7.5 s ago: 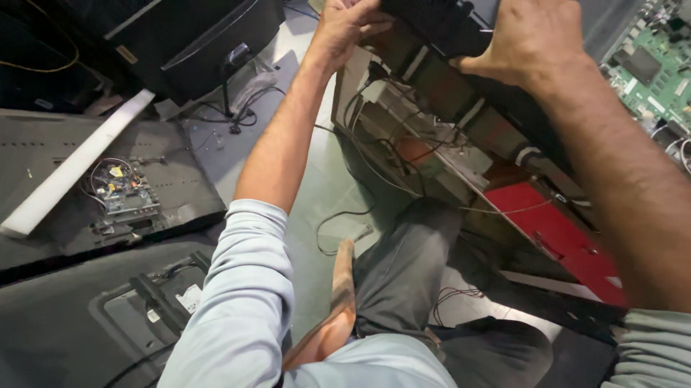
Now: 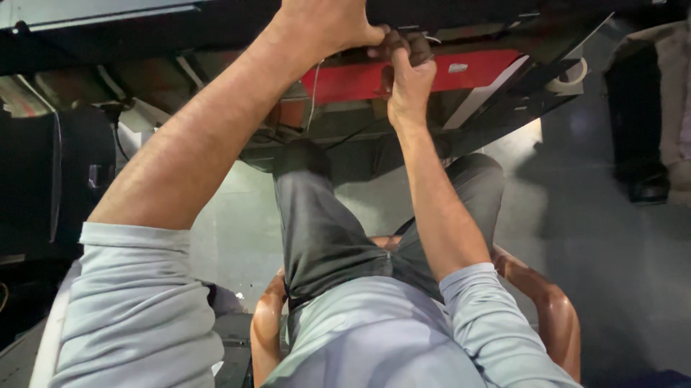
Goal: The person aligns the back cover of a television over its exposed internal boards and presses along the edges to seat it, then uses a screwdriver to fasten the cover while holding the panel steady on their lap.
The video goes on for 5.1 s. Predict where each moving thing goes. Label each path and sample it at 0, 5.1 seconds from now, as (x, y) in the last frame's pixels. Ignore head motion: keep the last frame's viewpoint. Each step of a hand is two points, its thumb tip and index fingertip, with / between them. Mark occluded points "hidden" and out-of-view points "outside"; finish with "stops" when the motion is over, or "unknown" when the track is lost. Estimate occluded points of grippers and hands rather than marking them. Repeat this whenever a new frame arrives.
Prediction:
black television with exposed circuit board: (292, 19) outside
right hand: (393, 31)/(389, 23) (593, 9)/(586, 15)

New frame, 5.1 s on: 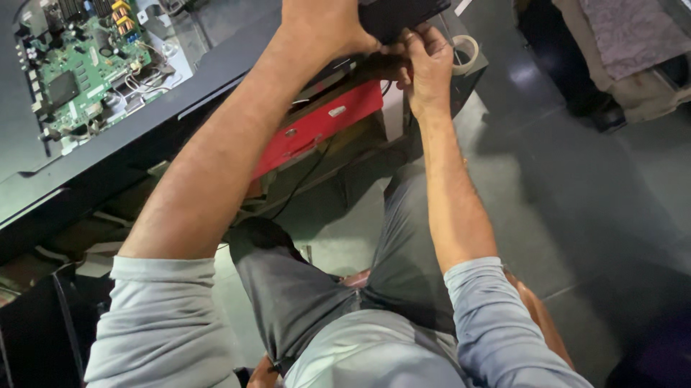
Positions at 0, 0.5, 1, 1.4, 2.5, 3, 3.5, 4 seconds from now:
black television with exposed circuit board: (140, 75) (137, 73) (133, 84) (130, 112) (155, 95) (140, 98) (88, 133) (117, 112)
red-handled screwdriver: (409, 78) (413, 68) (434, 55) (399, 63) (296, 86) (169, 168) (125, 180) (119, 178)
right hand: (408, 28)/(406, 35) (426, 16)/(419, 32) outside outside (308, 83)/(269, 33) (183, 170)/(102, 132) (145, 188)/(57, 152) (135, 186)/(59, 154)

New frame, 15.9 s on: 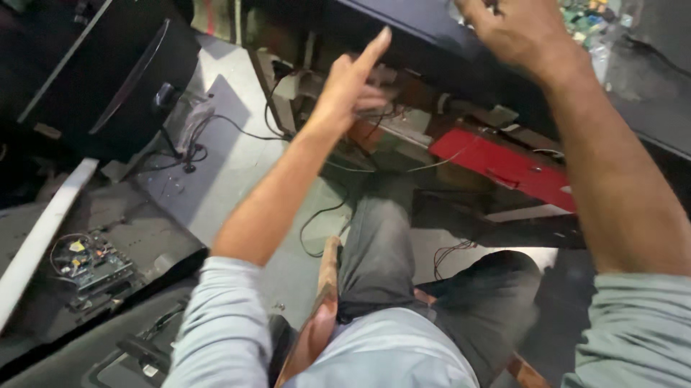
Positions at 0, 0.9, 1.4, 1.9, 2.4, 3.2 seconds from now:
black television with exposed circuit board: hidden outside outside outside (535, 10) (537, 28)
red-handled screwdriver: hidden hidden hidden (537, 89) (573, 106) (621, 129)
left hand: (380, 44)/(375, 62) (378, 58)/outside (368, 63)/outside (351, 58)/outside (365, 62)/outside (412, 79)/(459, 15)

